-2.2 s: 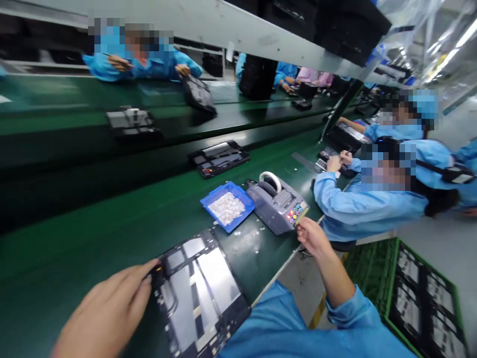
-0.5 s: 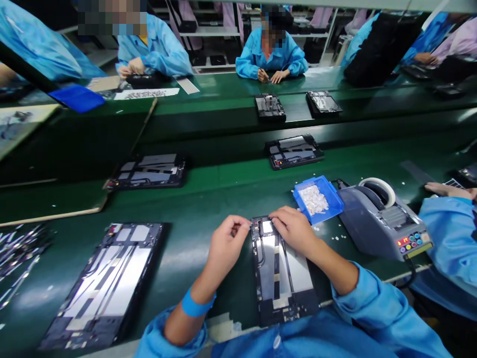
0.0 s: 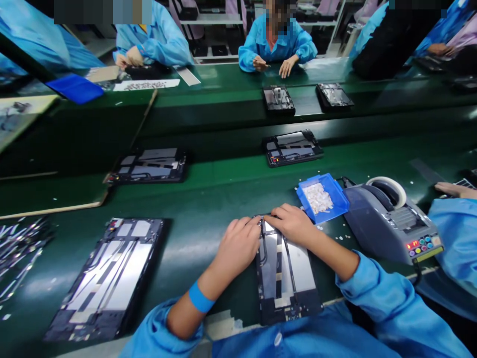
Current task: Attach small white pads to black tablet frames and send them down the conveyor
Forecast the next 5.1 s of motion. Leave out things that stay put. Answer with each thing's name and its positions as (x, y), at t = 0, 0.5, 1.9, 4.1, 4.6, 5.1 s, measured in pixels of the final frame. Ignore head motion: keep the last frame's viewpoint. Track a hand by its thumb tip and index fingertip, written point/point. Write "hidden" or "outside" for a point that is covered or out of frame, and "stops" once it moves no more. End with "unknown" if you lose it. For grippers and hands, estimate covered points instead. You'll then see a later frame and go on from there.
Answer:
black tablet frame: (292, 148) (292, 148) (292, 148) (131, 163) (184, 195) (237, 228)
left hand: (255, 234)/(261, 232) (260, 224)/(262, 228) (259, 218)/(256, 214) (221, 273)/(220, 244) unknown
right hand: (272, 223)/(265, 218) (273, 222)/(266, 218) (273, 220)/(265, 216) (145, 148)/(153, 150) unknown

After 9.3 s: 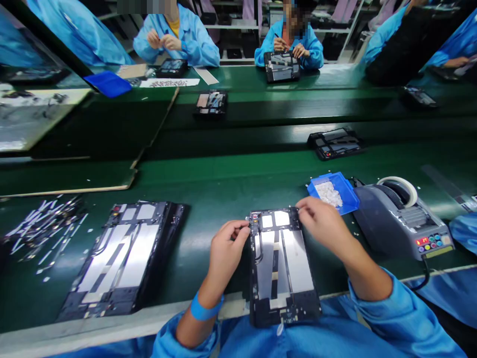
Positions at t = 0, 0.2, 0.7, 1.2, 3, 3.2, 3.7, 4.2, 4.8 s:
small piece of tape: hidden hidden hidden hidden (378, 261) (293, 248) (245, 225) (247, 220) hidden
left hand: (246, 227)/(248, 224) (242, 224)/(248, 220) (247, 229)/(255, 219) (240, 227)/(253, 219) (253, 226)/(248, 222) (280, 246)/(275, 237) (241, 229)/(242, 233) (246, 220)/(244, 223) (253, 231)/(256, 233)
right hand: (304, 209)/(298, 208) (264, 212)/(264, 220) (260, 213)/(264, 220) (265, 222)/(258, 221) (378, 259)/(372, 265) (299, 249)/(297, 256) (271, 221)/(263, 220) (269, 222)/(260, 217) (271, 220)/(262, 214)

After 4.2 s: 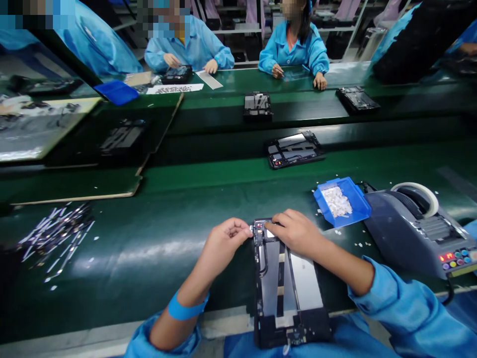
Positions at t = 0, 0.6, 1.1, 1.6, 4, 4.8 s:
black tablet frame: (294, 149) (294, 149) (294, 149) (294, 149) (238, 155) (297, 293)
left hand: (249, 230)/(248, 232) (257, 240)/(260, 242) (258, 228)/(259, 233) (262, 222)/(263, 227) (90, 283)/(77, 272) (269, 270)/(270, 249)
right hand: (274, 231)/(265, 225) (276, 229)/(267, 222) (277, 227)/(268, 224) (278, 226)/(269, 224) (256, 149)/(261, 149) (352, 343)/(323, 293)

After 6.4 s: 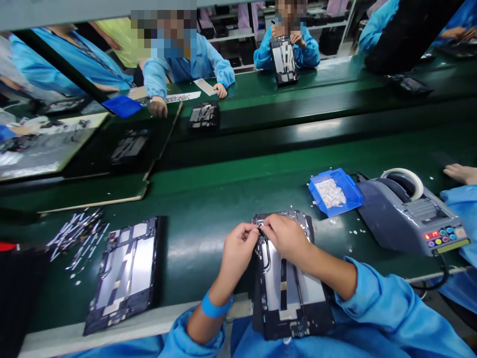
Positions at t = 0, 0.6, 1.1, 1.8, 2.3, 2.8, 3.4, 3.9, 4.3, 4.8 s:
left hand: (258, 229)/(260, 231) (259, 233)/(261, 234) (258, 229)/(257, 230) (261, 235)/(265, 233) (259, 232)/(260, 232) (258, 230)/(257, 230) (258, 231)/(258, 230) (246, 238)/(254, 232) (249, 237)/(258, 229) (252, 237)/(262, 227)
right hand: (265, 227)/(265, 229) (265, 229)/(266, 233) (327, 203)/(325, 206) (273, 231)/(269, 234) (285, 226)/(282, 229) (330, 202)/(328, 205) (303, 220)/(296, 222) (267, 221)/(270, 230) stops

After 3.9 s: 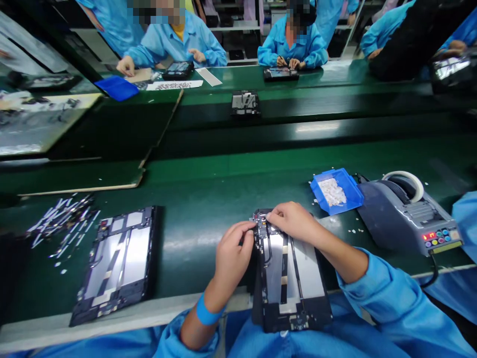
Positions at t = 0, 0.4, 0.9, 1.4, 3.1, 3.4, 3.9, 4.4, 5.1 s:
small piece of tape: hidden hidden hidden hidden (395, 244) (304, 237) hidden hidden hidden
left hand: (249, 231)/(257, 226) (251, 231)/(260, 223) (253, 231)/(264, 222) (248, 221)/(260, 216) (282, 238)/(277, 234) (307, 239)/(303, 236) (257, 232)/(261, 236) (263, 221)/(266, 224) (268, 214)/(268, 220)
right hand: (270, 216)/(272, 225) (271, 216)/(271, 223) (269, 217)/(272, 222) (277, 231)/(265, 227) (399, 248)/(387, 251) (303, 242)/(300, 248) (278, 221)/(269, 217) (280, 221)/(272, 216) (281, 220)/(274, 217)

